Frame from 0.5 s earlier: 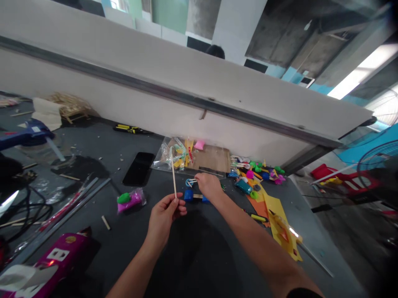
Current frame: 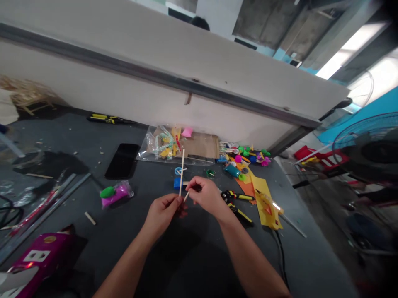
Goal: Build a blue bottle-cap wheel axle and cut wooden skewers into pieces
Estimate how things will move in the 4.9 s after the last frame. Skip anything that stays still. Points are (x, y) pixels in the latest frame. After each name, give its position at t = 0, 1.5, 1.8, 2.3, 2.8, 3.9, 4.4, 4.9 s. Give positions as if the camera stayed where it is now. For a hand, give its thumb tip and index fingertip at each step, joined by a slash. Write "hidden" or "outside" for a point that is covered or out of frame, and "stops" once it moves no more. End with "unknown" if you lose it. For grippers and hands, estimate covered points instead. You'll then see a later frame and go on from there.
long wooden skewer: (182, 172) (189, 173) (191, 172) (189, 175) (191, 174) (187, 180) (193, 177) (189, 181)
left hand: (185, 197)/(186, 203) (182, 199)/(183, 209) (185, 198)/(186, 207) (185, 200)/(187, 205) (178, 193)/(182, 188) (185, 204)/(187, 205) (186, 200)/(191, 190) (186, 200)/(189, 198)
right hand: (191, 192)/(188, 192) (182, 189)/(178, 189) (184, 187)/(181, 188) (184, 187)/(182, 189) (183, 187)/(181, 188) (185, 190)/(182, 192) (187, 195)/(185, 195) (212, 207)/(215, 187)

